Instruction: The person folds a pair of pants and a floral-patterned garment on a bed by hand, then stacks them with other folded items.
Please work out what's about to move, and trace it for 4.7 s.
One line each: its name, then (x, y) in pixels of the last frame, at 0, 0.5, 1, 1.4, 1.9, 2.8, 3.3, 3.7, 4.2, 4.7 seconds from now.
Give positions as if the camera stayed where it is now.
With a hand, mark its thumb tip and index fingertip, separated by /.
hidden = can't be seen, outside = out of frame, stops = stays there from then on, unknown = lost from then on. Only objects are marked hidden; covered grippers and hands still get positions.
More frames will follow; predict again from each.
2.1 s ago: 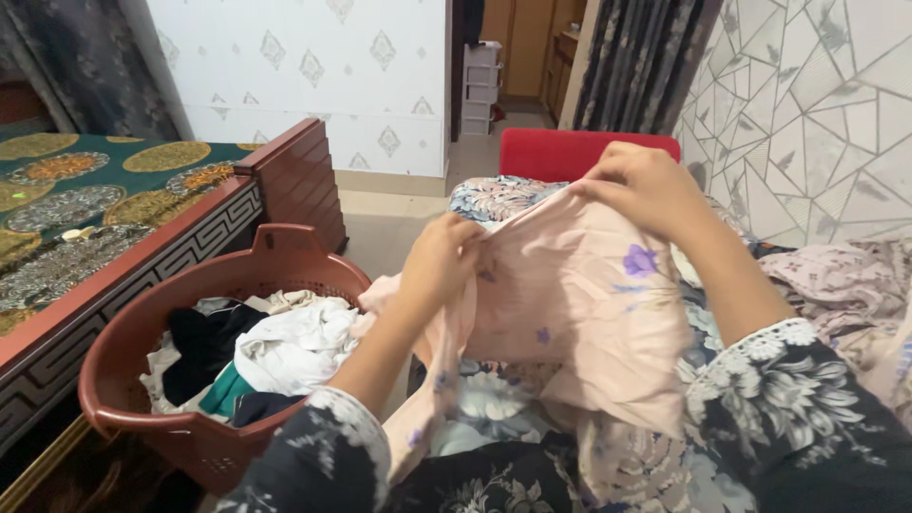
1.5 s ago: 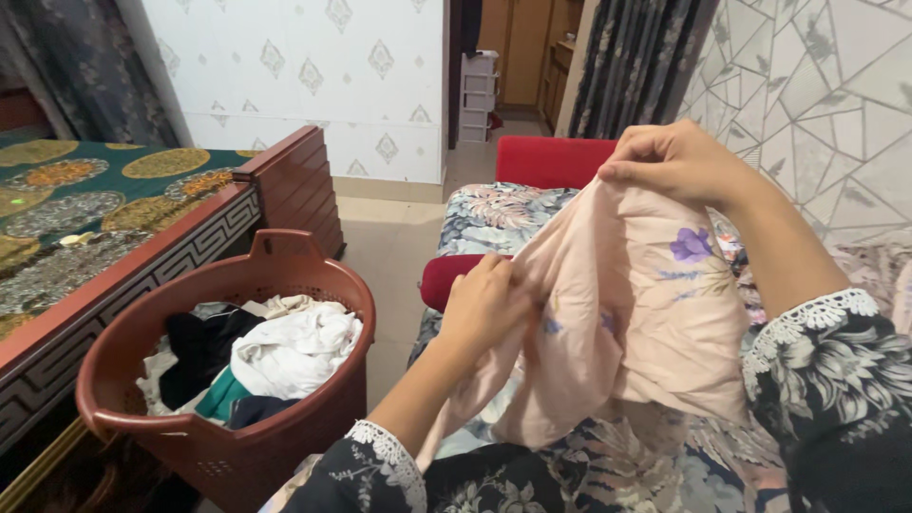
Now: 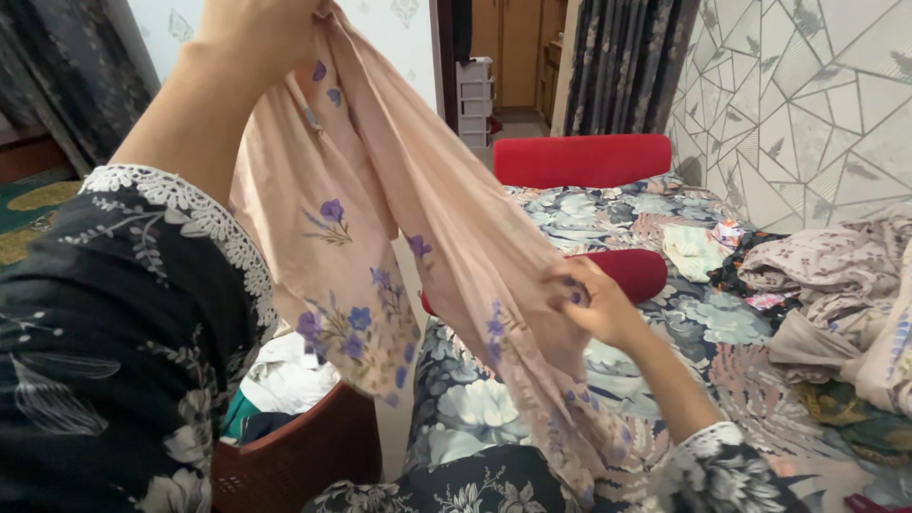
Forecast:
pale pink floral garment: (406, 228) (422, 228) (401, 234) (405, 246) (435, 242) (456, 284) (504, 227) (570, 273) (597, 305) (578, 394)
right hand: (554, 306)/(549, 282) (559, 342)/(545, 328) (504, 331)/(500, 322) (598, 286)/(588, 277) (676, 230)/(653, 221) (677, 412)/(690, 419) (812, 262)/(834, 218) (855, 276)/(838, 256) (869, 382)/(863, 372) (870, 488)/(863, 490)

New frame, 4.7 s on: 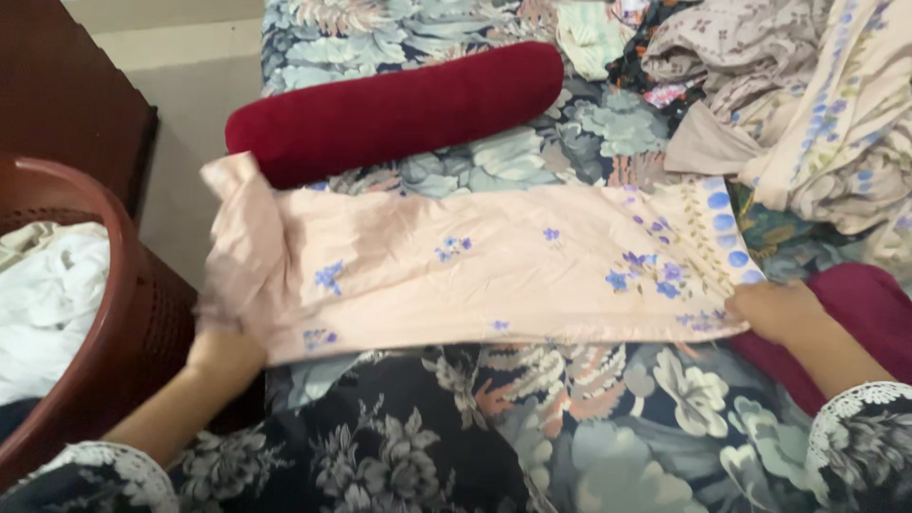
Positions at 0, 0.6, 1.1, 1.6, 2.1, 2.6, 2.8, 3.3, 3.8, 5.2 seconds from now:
pale pink floral garment: (477, 268) (481, 279) (462, 292) (414, 261) (342, 267) (345, 268) (322, 280) (376, 252) (371, 303) (375, 299)
left hand: (242, 346)/(240, 349) (353, 251)/(349, 225) (287, 256)/(282, 225) (234, 271)/(196, 264) (235, 259)/(246, 250) (220, 227)/(200, 151) (229, 210)/(246, 149) (262, 342)/(244, 321) (2, 491)/(57, 412) (99, 472)/(118, 421)
right hand: (746, 311)/(738, 311) (528, 255)/(542, 226) (444, 320)/(431, 286) (251, 194)/(272, 180) (259, 175)/(245, 169) (212, 117)/(233, 141) (190, 135)/(140, 96) (286, 87)/(272, 74) (243, 267)/(255, 180) (384, 287)/(373, 250)

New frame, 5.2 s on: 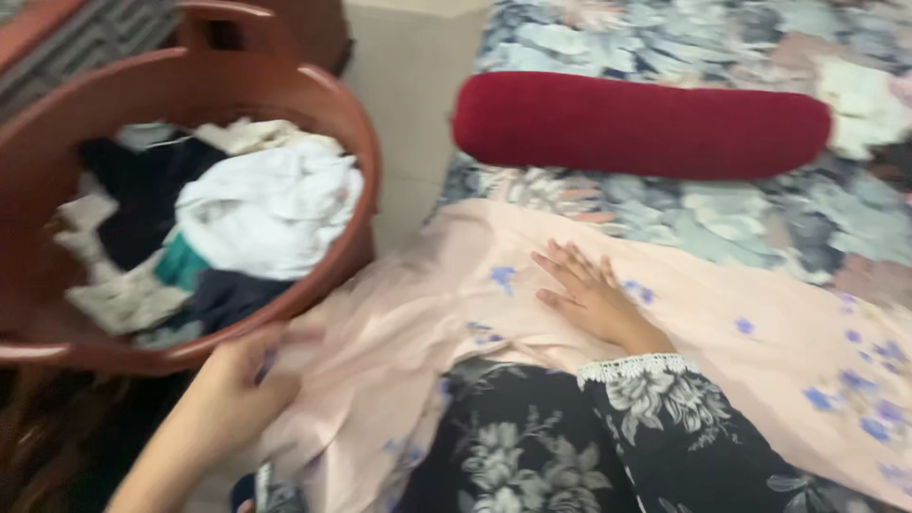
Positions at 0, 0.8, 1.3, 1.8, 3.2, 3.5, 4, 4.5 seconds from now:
pale pink floral garment: (549, 313) (591, 346) (614, 308) (599, 304) (658, 312) (661, 314) (612, 315) (632, 333)
left hand: (289, 390)/(310, 349) (433, 245)/(435, 219) (429, 210)/(424, 182) (522, 255)/(487, 210) (616, 295)/(600, 249) (608, 299)/(598, 253) (445, 261)/(427, 243) (375, 351)/(399, 350)
right hand: (544, 300)/(539, 259) (865, 292)/(851, 290) (876, 313)/outside (865, 337)/(880, 341) outside (801, 346)/(801, 336) (611, 335)/(615, 303) (429, 367)/(411, 325)

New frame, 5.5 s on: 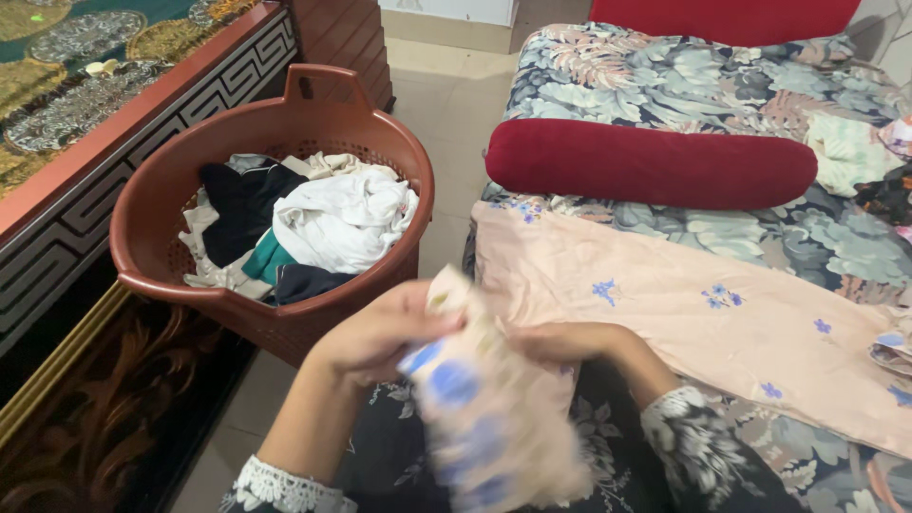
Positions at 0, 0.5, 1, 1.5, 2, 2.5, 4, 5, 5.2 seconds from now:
pale pink floral garment: (670, 306) (653, 300) (634, 266) (613, 259) (655, 283) (659, 288) (684, 315) (668, 318) (670, 312)
left hand: (451, 321)/(475, 318) (614, 123)/(629, 135) (514, 300)/(520, 289) (510, 259)/(504, 246) (478, 208)/(525, 216) (505, 236)/(484, 209) (483, 258)/(457, 277) (557, 304)/(565, 284) (569, 297)/(571, 282)
right hand: (522, 352)/(511, 360) (627, 196)/(621, 114) (688, 73)/(656, 57) (656, 69)/(650, 50) (560, 239)/(537, 216) (527, 306)/(507, 295) (558, 281)/(572, 249) outside outside

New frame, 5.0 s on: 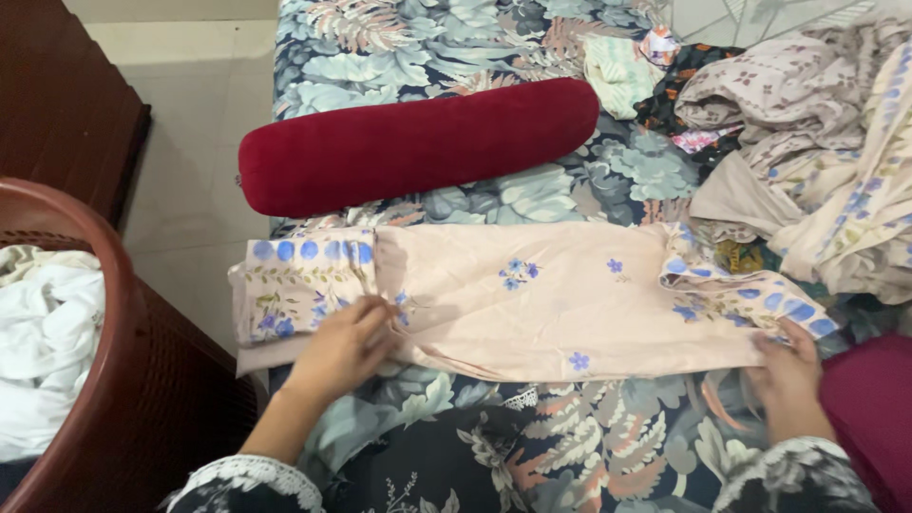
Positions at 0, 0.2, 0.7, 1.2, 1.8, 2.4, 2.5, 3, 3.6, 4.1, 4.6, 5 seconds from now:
pale pink floral garment: (520, 299) (520, 293) (512, 279) (501, 288) (494, 297) (493, 312) (490, 316) (500, 310) (491, 308) (515, 310) (488, 305) (503, 297)
left hand: (390, 344)/(393, 314) (401, 330)/(400, 307) (408, 296)/(391, 289) (410, 342)/(400, 323) (383, 372)/(385, 335) (420, 366)/(391, 362) (418, 364)/(389, 369) (425, 277)/(430, 260) (395, 227)/(390, 217) (449, 266)/(449, 241) (382, 379)/(393, 346) (400, 350)/(386, 336)
right hand: (755, 332)/(784, 311) (810, 316)/(871, 312) (850, 268)/(885, 272) (700, 344)/(703, 284) (793, 363)/(771, 341) (636, 341)/(638, 338) (649, 329)/(639, 312) (685, 291)/(674, 259) (748, 219)/(755, 210) (731, 288)/(734, 269) (789, 340)/(822, 340) (841, 335)/(860, 328)

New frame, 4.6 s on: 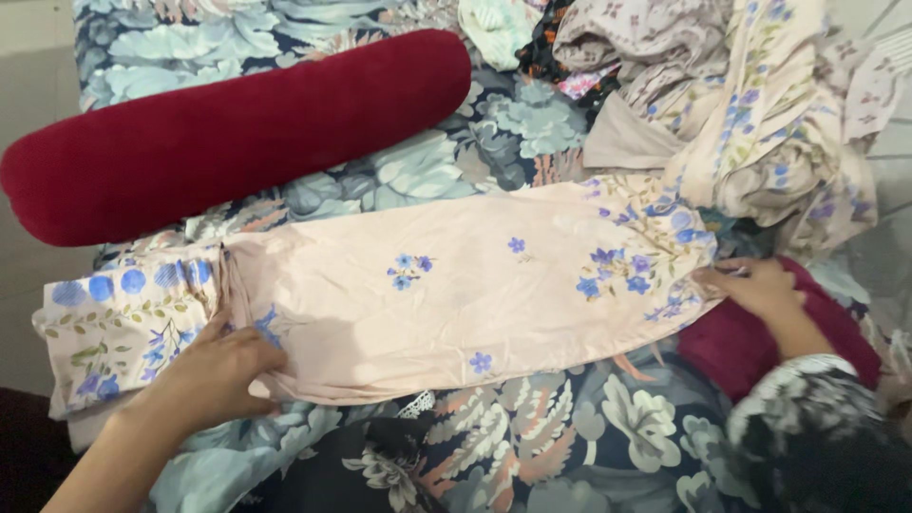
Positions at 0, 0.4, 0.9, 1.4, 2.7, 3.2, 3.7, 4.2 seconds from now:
pale pink floral garment: (399, 299) (415, 288) (404, 280) (405, 276) (422, 288) (380, 301) (433, 286) (437, 276)
left hand: (275, 415)/(286, 370) (292, 376)/(277, 360) (287, 323)/(267, 327) (299, 326)/(298, 312) (87, 356)/(102, 362) (39, 331)/outside (315, 325)/(283, 255) (238, 314)/(197, 304)
right hand: (700, 283)/(728, 277) (743, 271)/(758, 261) (723, 241)/(716, 238) (701, 236)/(738, 235) (221, 369)/(207, 322) (45, 387)/(93, 312) (314, 258)/(340, 232) (296, 286)/(331, 221)

